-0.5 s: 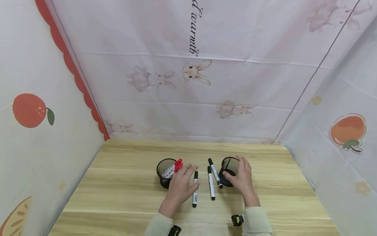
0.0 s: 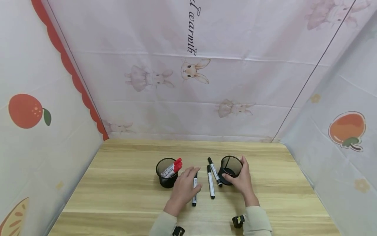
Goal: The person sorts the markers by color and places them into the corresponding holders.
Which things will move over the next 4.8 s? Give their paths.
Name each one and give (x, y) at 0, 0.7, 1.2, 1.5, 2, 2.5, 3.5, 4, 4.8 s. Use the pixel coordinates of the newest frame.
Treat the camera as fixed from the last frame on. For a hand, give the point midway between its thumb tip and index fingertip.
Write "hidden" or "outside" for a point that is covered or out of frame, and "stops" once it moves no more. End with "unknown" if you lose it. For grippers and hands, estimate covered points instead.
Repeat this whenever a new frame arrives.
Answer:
white marker with black cap: (195, 189) (195, 189) (195, 188) (195, 188) (195, 188) (195, 187) (197, 181) (201, 178) (211, 166)
left hand: (198, 176) (196, 176) (194, 177) (193, 176) (192, 174) (192, 176) (196, 169) (199, 166) (205, 159)

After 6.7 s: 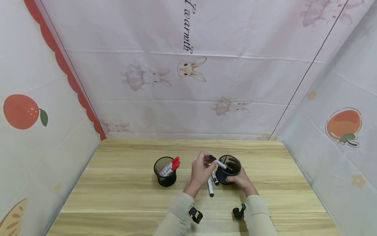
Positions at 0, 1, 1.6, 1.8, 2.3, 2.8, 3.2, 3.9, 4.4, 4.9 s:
white marker with black cap: (220, 164) (224, 167) (227, 170) stops
left hand: (211, 159) (217, 163) (216, 163) (216, 163) (216, 167) (215, 171) (212, 174) (208, 174) (207, 174) (206, 171)

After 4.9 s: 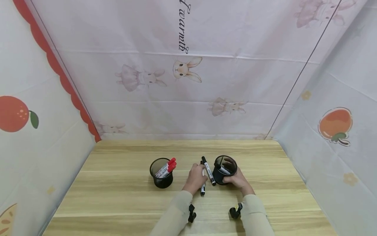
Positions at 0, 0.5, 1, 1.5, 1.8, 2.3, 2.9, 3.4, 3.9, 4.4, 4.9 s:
white marker with black cap: (203, 179) (205, 178) (205, 173) (206, 170) (205, 167) (207, 164) (208, 161) (209, 160) (210, 159) (213, 160) (216, 162)
left hand: (203, 172) (205, 170) (203, 164) (204, 161) (203, 159) (203, 156) (203, 155) (203, 155) (203, 155) (205, 155) (207, 155)

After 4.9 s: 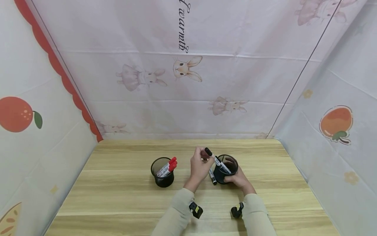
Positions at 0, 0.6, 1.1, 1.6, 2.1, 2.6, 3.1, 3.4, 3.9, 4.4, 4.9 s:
left hand: (208, 154) (210, 157) (212, 159) (212, 159) (213, 160) (213, 160) (212, 160) (210, 161) (209, 162) stops

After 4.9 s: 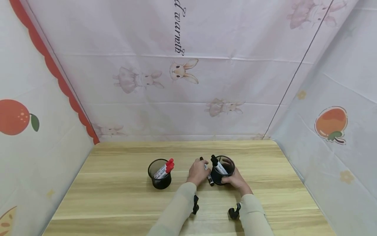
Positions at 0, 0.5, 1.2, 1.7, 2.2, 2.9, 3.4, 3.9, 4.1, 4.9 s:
white marker with black cap: (207, 171) (206, 175) (202, 176) (204, 175) (204, 175) (204, 171) (206, 165) (206, 160) (207, 158) (213, 160)
left hand: (206, 166) (204, 170) (201, 170) (203, 167) (201, 164) (201, 160) (201, 155) (201, 151) (201, 151) (205, 150)

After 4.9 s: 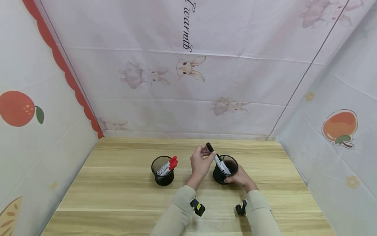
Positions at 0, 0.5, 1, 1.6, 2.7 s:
white marker with black cap: (217, 159) (219, 161) (221, 164) stops
left hand: (210, 150) (212, 153) (213, 157) (215, 162) (215, 162)

